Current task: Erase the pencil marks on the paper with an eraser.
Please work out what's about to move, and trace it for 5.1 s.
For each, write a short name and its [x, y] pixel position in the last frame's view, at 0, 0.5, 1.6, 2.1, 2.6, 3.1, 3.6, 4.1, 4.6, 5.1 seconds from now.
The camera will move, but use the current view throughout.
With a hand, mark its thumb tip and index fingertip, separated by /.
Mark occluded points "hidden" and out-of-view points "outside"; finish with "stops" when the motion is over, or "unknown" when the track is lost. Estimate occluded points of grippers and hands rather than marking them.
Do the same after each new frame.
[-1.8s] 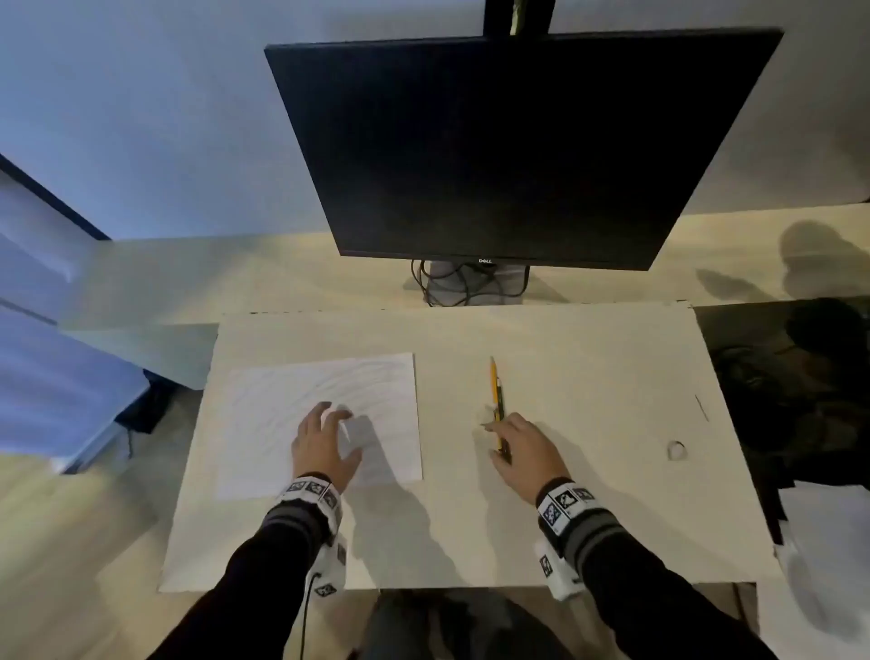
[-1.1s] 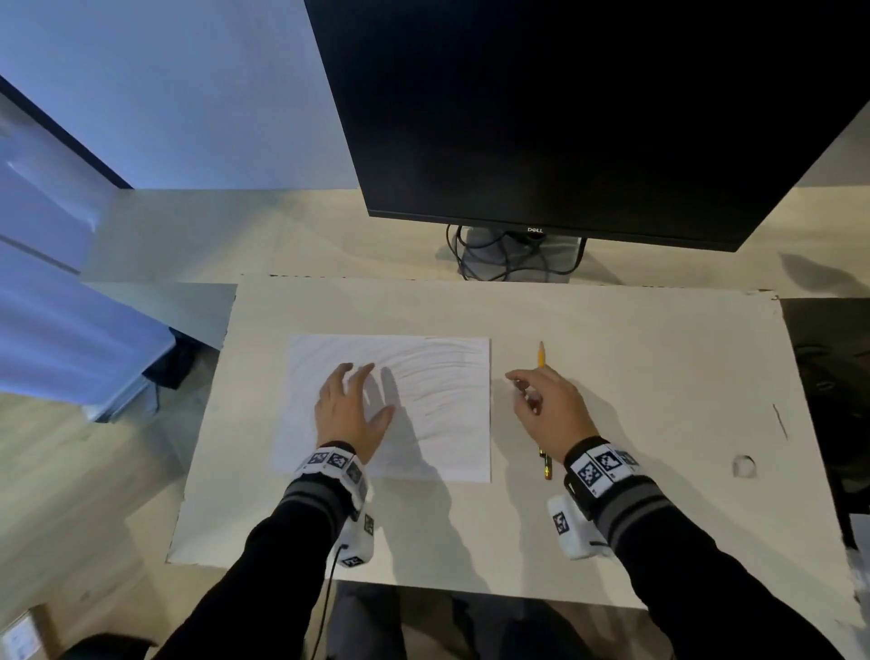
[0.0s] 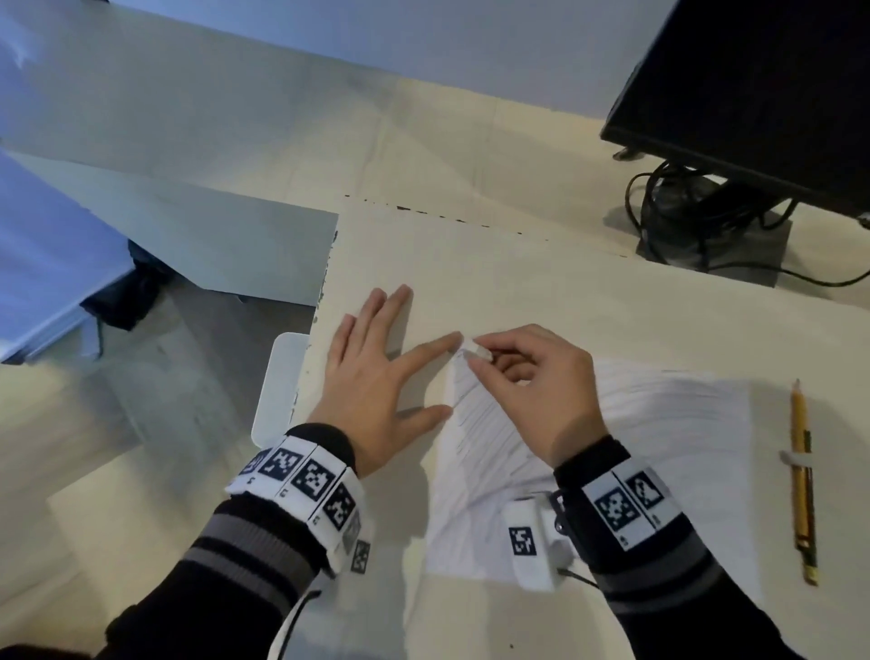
small white eraser: [477, 350] [462, 356] [475, 358] [465, 369] [459, 379] [462, 375] [473, 360] stops
white paper with pencil marks: [598, 469] [598, 469] [598, 469] [598, 469] [598, 469] [598, 469] [598, 469] [598, 469] [598, 469] [597, 451]
right hand: [474, 359]/[478, 344] [460, 358]/[456, 350] [472, 364]/[467, 356] [469, 371]/[464, 368] [462, 378]/[460, 374] [465, 377]/[456, 366] [469, 365]/[464, 354] [471, 362]/[463, 352] [469, 360]/[461, 350] [471, 356]/[472, 351]

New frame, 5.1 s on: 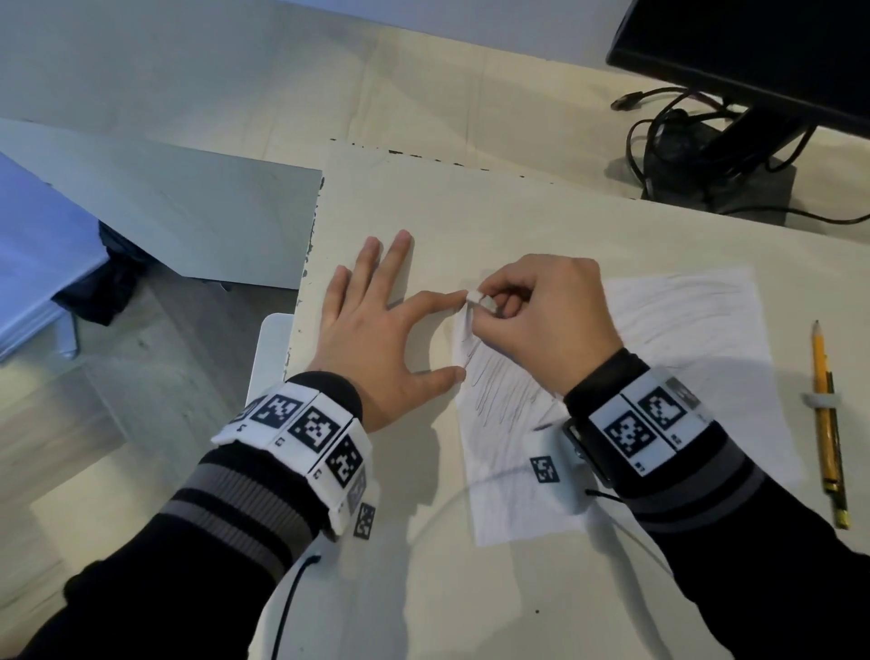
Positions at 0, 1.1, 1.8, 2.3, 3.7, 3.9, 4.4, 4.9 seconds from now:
small white eraser: [481, 301] [486, 306] [484, 338] [482, 341] [496, 293] [485, 319] [491, 329] [487, 351]
white paper with pencil marks: [621, 395] [615, 431] stops
left hand: [464, 370]/[467, 292] [465, 370]/[466, 297] [472, 386]/[464, 295] [470, 387]/[463, 294] [469, 387]/[466, 293] [472, 386]/[465, 292] [471, 399]/[470, 303] [471, 401]/[471, 303]
right hand: [478, 304]/[479, 299] [480, 307]/[475, 297] [475, 340]/[475, 334] [475, 341]/[472, 334] [485, 297]/[487, 290] [476, 327]/[476, 320] [481, 334]/[471, 325] [480, 353]/[475, 353]

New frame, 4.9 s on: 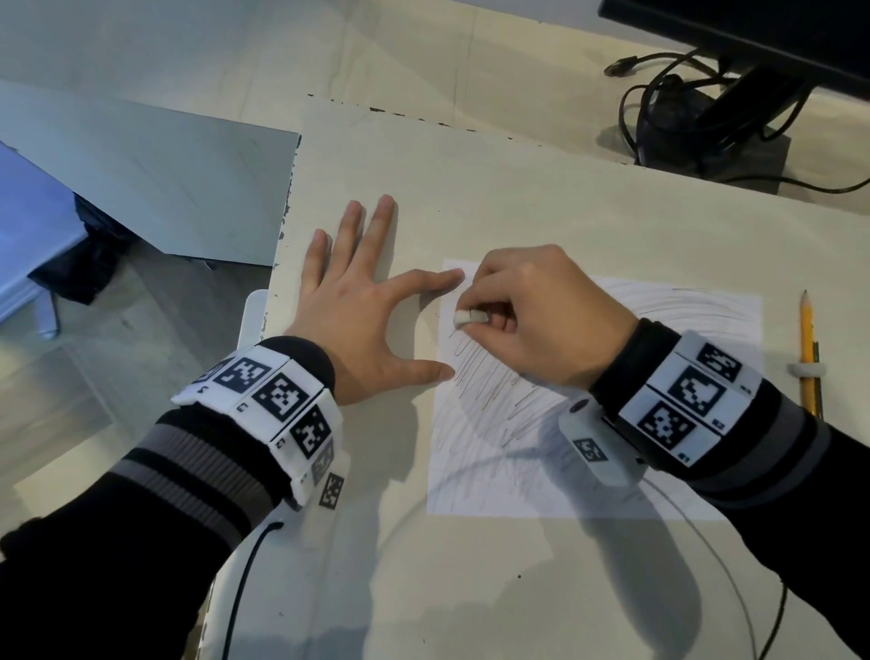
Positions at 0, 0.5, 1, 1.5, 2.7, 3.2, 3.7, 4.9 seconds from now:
small white eraser: [472, 317] [468, 325] [466, 334] [463, 342] [469, 332] [467, 350] [473, 340] [488, 323]
left hand: [454, 368]/[455, 268] [453, 366]/[455, 267] [455, 368]/[455, 267] [454, 368]/[456, 267] [456, 366]/[460, 277] [455, 390]/[457, 280] stops
right hand: [464, 319]/[459, 320] [471, 326]/[457, 327] [470, 334]/[455, 338] [470, 345]/[456, 347] [471, 333]/[473, 339] [470, 352]/[466, 354] [476, 342]/[464, 340] [485, 334]/[477, 328]

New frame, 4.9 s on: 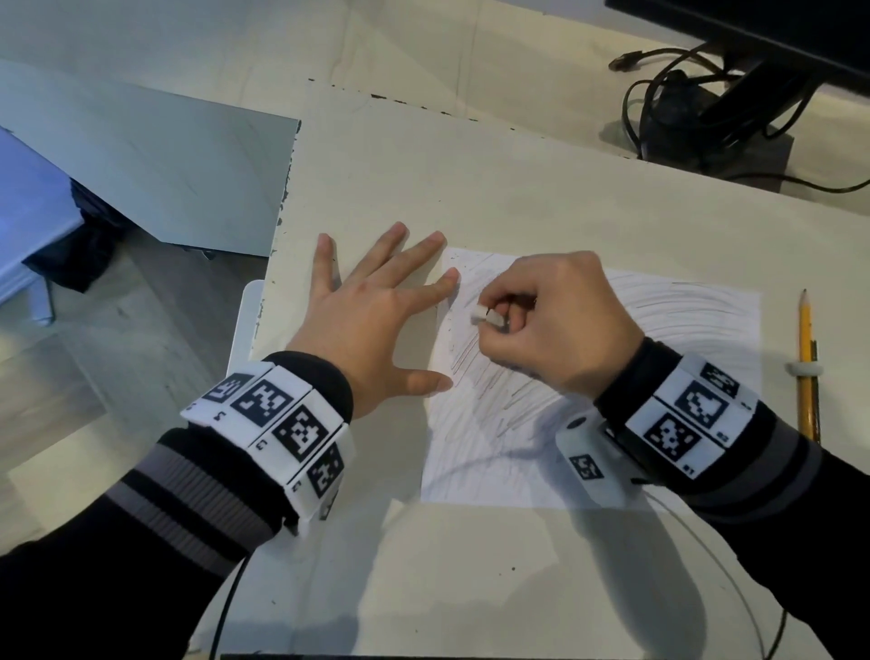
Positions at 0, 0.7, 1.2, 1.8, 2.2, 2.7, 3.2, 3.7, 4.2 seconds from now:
small white eraser: [487, 314] [481, 321] [478, 311] [487, 287] [476, 287] [492, 260] [488, 256] [505, 245] [498, 278]
left hand: [453, 383]/[458, 269] [454, 380]/[461, 264] [454, 379]/[463, 265] [455, 380]/[463, 262] [457, 380]/[462, 261] [456, 378]/[464, 261] [457, 378]/[463, 259] [457, 376]/[463, 257] [467, 373]/[470, 249]
right hand: [483, 325]/[476, 319] [483, 325]/[474, 320] [486, 312]/[470, 308] [488, 292]/[479, 287] [483, 292]/[472, 286] [493, 271]/[486, 267] [488, 266]/[481, 261] [504, 257]/[497, 253] [499, 280]/[487, 272]

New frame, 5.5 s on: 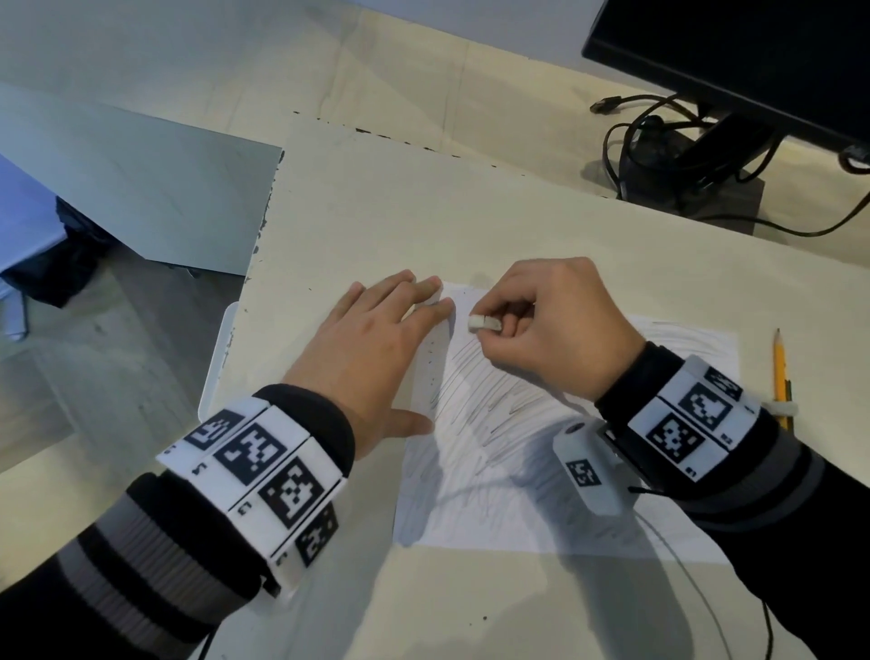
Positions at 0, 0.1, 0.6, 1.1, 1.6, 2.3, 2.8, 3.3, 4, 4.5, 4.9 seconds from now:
small white eraser: [484, 323] [491, 310] [494, 316] [486, 291] [476, 285] [506, 301] [510, 296] [514, 299] [499, 317] [476, 329] [515, 288]
left hand: [444, 417]/[457, 287] [444, 417]/[461, 289] [444, 417]/[462, 290] [445, 416]/[463, 284] [446, 415]/[457, 278] [447, 415]/[458, 280] [448, 414]/[457, 280] [448, 413]/[476, 287] stops
right hand: [491, 326]/[473, 320] [495, 318]/[478, 309] [496, 323]/[479, 314] [486, 296]/[472, 288] [476, 292]/[465, 285] [503, 308]/[490, 298] [501, 299]/[496, 293] [511, 299]/[499, 294] [496, 320]/[486, 309] [466, 332]/[469, 329] [503, 290]/[503, 282]

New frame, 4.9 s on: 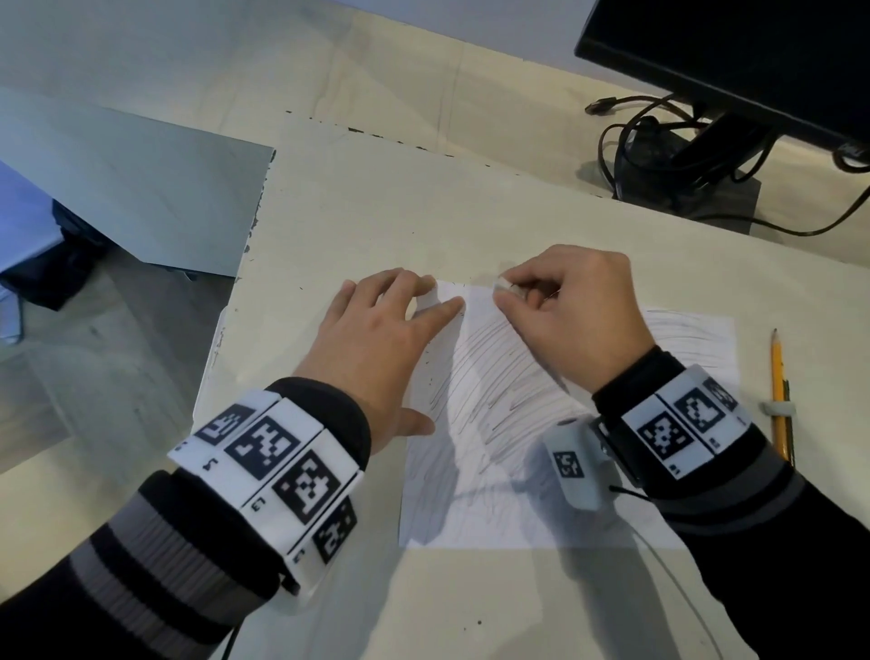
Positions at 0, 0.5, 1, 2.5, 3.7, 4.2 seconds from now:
small white eraser: [510, 287] [510, 276] [512, 287] [527, 272] [464, 356] [468, 359]
left hand: [445, 412]/[465, 281] [441, 415]/[465, 282] [442, 415]/[465, 284] [446, 420]/[453, 279] [445, 424]/[446, 289] [442, 423]/[434, 296]
right hand: [497, 289]/[497, 281] [498, 279]/[500, 267] [506, 286]/[506, 280] [519, 275]/[518, 267] [452, 360]/[456, 360] [459, 363]/[453, 354]

